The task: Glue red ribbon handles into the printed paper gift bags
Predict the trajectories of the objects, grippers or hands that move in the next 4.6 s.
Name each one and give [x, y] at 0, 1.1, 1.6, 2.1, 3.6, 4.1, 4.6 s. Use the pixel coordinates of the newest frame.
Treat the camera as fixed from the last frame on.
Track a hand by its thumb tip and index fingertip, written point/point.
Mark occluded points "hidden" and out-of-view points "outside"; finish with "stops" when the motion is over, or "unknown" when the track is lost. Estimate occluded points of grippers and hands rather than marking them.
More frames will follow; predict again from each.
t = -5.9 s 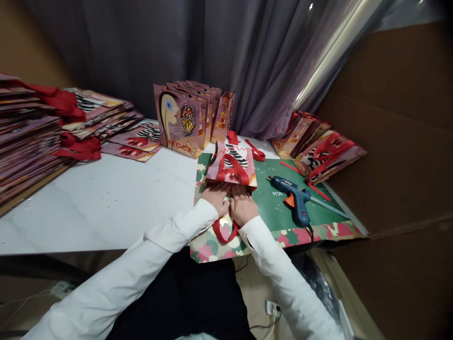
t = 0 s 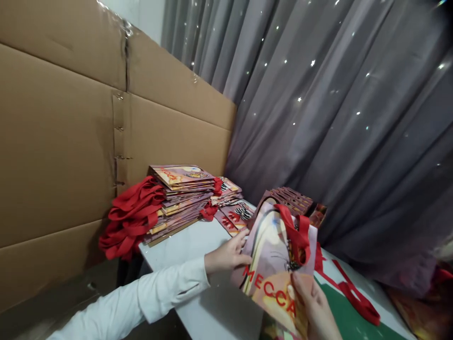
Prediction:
printed gift bag with red handles: [276, 264] [213, 199] [181, 171] [201, 173] stops
pink printed paper gift bag: hidden [275, 217] [275, 217] [275, 217] [279, 249] hidden hidden
red ribbon handle: [357, 297] [357, 297] [357, 297] [359, 292] outside outside outside
left hand: [258, 257]/[260, 231] [152, 197]/[155, 184] [177, 185]/[180, 182] [248, 197]/[252, 188] [283, 287]/[283, 283] unknown
right hand: [291, 275]/[289, 283] [247, 178]/[240, 180] [223, 164]/[221, 165] [343, 271]/[344, 266] [292, 295]/[285, 305] [285, 289]/[282, 305] [291, 289]/[285, 304]

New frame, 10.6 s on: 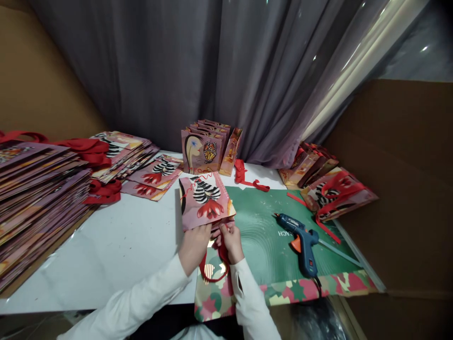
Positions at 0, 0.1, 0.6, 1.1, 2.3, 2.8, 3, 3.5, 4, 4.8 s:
pink printed paper gift bag: [205, 200] [203, 201] [207, 199] [212, 204] [218, 204] [216, 205] stops
red ribbon handle: [214, 266] [213, 267] [214, 266] [213, 276] [213, 276] [213, 275] [219, 273] [219, 273] [218, 279] [218, 279]
left hand: [205, 233]/[209, 229] [198, 237]/[203, 232] [194, 238]/[207, 230] [195, 246]/[210, 241] [186, 263]/[207, 248] [187, 259]/[207, 248] [189, 256]/[209, 245] stops
right hand: [219, 222]/[216, 233] [218, 223]/[216, 235] [223, 225]/[223, 226] unknown

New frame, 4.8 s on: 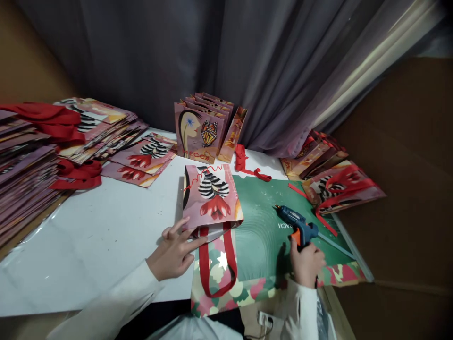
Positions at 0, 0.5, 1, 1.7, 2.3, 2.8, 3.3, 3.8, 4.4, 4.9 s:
blue hot glue gun: [301, 228] [308, 231] [267, 252] [232, 236] [228, 237] [228, 236] [232, 236] [236, 238] [242, 238] [245, 238]
left hand: [185, 249]/[207, 239] [185, 249]/[207, 239] [185, 251]/[208, 239] [179, 253]/[204, 243] [177, 256]/[201, 244] [177, 255]/[202, 243] [178, 255]/[203, 243] [181, 256]/[206, 244] [191, 258]/[208, 245] [196, 259]/[208, 247]
right hand: [293, 237]/[306, 240] [297, 244]/[301, 239] [264, 271]/[262, 261] [243, 252]/[238, 245] [238, 252]/[232, 244] [238, 251]/[233, 246] [242, 251]/[242, 249] [250, 252]/[244, 248] [259, 251]/[257, 250] [264, 247]/[263, 245]

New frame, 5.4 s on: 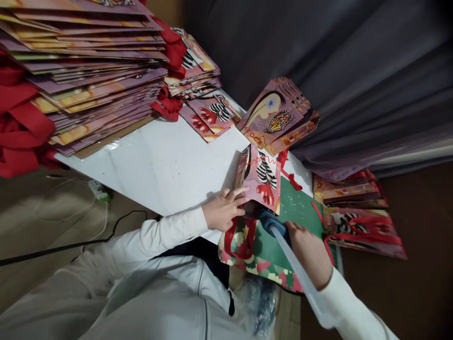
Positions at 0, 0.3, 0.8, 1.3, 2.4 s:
blue hot glue gun: [270, 223] [275, 223] [291, 239] [264, 218] [261, 215]
left hand: [232, 220]/[243, 215] [231, 220]/[243, 216] [229, 219]/[243, 215] [218, 216]/[240, 215] [217, 215]/[241, 216]
right hand: [290, 239]/[285, 234] [293, 243]/[289, 240] [288, 255]/[287, 248] [269, 234]/[268, 229] [268, 232]/[266, 224]

